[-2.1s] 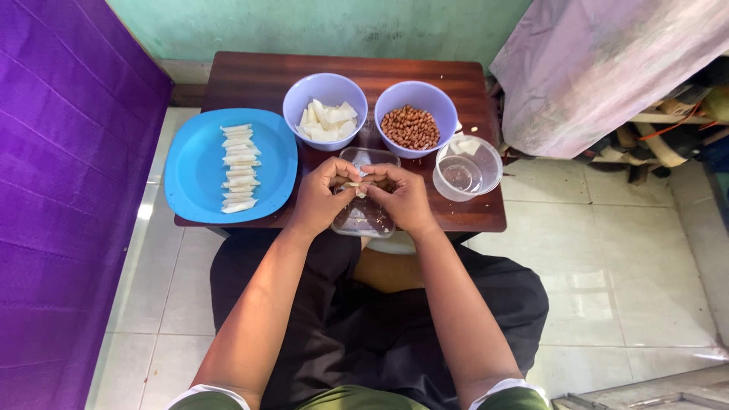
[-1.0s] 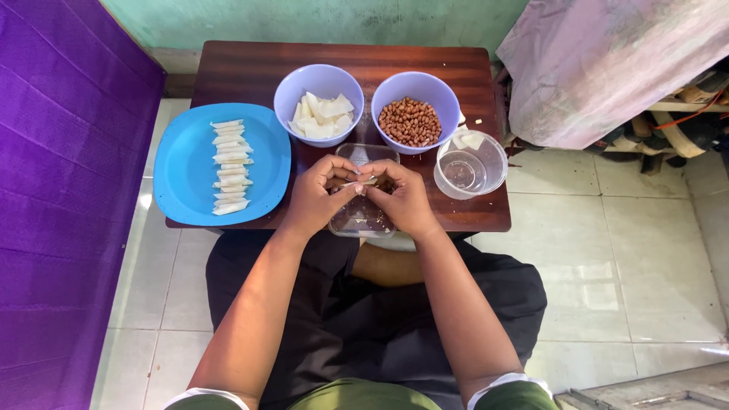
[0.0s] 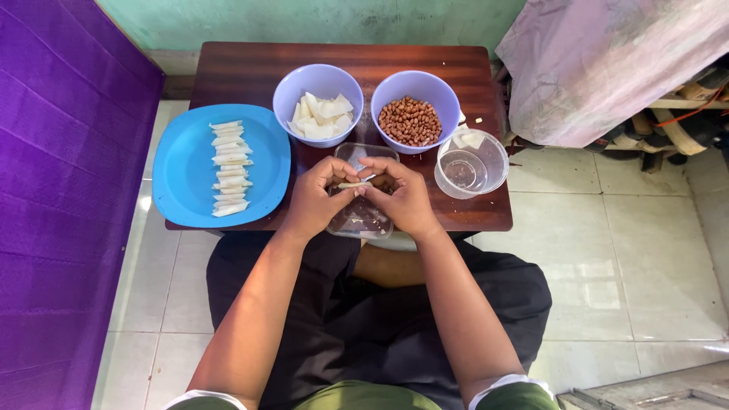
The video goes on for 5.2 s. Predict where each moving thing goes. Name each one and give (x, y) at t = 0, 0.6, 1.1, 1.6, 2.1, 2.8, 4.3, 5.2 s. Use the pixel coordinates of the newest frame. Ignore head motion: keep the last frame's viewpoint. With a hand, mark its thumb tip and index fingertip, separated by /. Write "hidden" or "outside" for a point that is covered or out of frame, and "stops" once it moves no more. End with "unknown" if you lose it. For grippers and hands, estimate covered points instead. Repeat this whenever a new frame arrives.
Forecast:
white pastry wrapper roll: (355, 184) (358, 185) (353, 186) (351, 185) (347, 179) (352, 173) (357, 180) (292, 234)
left hand: (357, 191)/(356, 175) (358, 191)/(356, 173) (358, 192)/(353, 170) (357, 190)/(354, 175) (353, 185)/(349, 170) (355, 179)/(351, 164) (346, 185)/(357, 186) (294, 238)/(292, 231)
right hand: (360, 190)/(360, 160) (359, 190)/(360, 157) (355, 190)/(355, 176) (359, 190)/(356, 177) (356, 184)/(354, 172) (358, 176)/(359, 163) (360, 185)/(361, 158) (299, 237)/(293, 218)

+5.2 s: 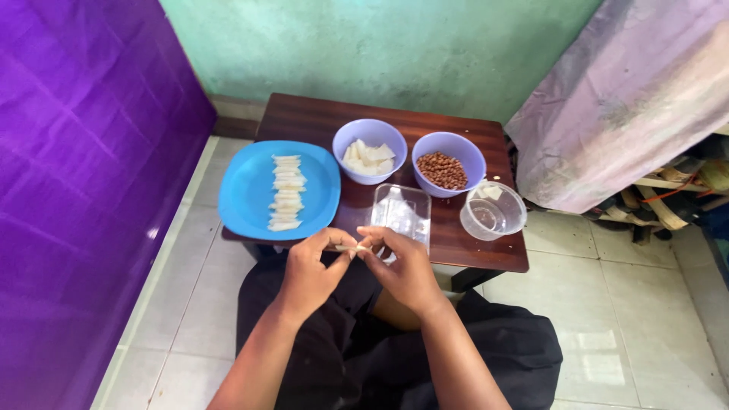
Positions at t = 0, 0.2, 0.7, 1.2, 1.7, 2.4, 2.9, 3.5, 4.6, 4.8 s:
white pastry wrapper roll: (353, 248) (328, 244) (282, 211) (286, 206) (289, 214) (289, 215) (288, 212) stops
left hand: (352, 253)/(354, 245) (325, 249)/(328, 240) (268, 216)/(268, 211) (271, 206)/(273, 206) (270, 210)/(279, 209) (272, 213)/(279, 209) (270, 212)/(275, 206) (277, 221)/(278, 215) (379, 240)/(383, 231) (397, 246)/(400, 237)
right hand: (358, 252)/(357, 234) (334, 248)/(331, 235) (281, 216)/(276, 209) (287, 203)/(279, 198) (292, 206)/(286, 205) (294, 207)/(288, 207) (294, 206)/(290, 202) (306, 208)/(302, 204) (410, 238)/(408, 236) (426, 247)/(425, 243)

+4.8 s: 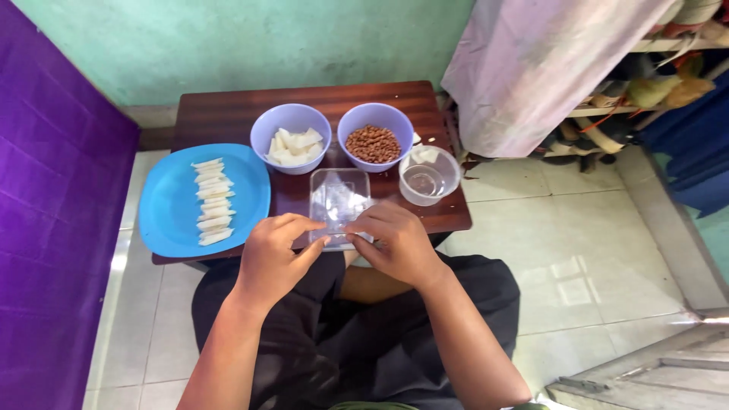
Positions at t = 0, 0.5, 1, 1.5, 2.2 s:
left hand: (325, 238)/(324, 229) (336, 250)/(339, 241) (314, 244)/(313, 231) (301, 202)/(294, 181) (306, 160)/(307, 160)
right hand: (349, 234)/(346, 231) (360, 245)/(356, 242) (348, 230)/(344, 227) (328, 191)/(322, 185) (321, 169)/(309, 146)

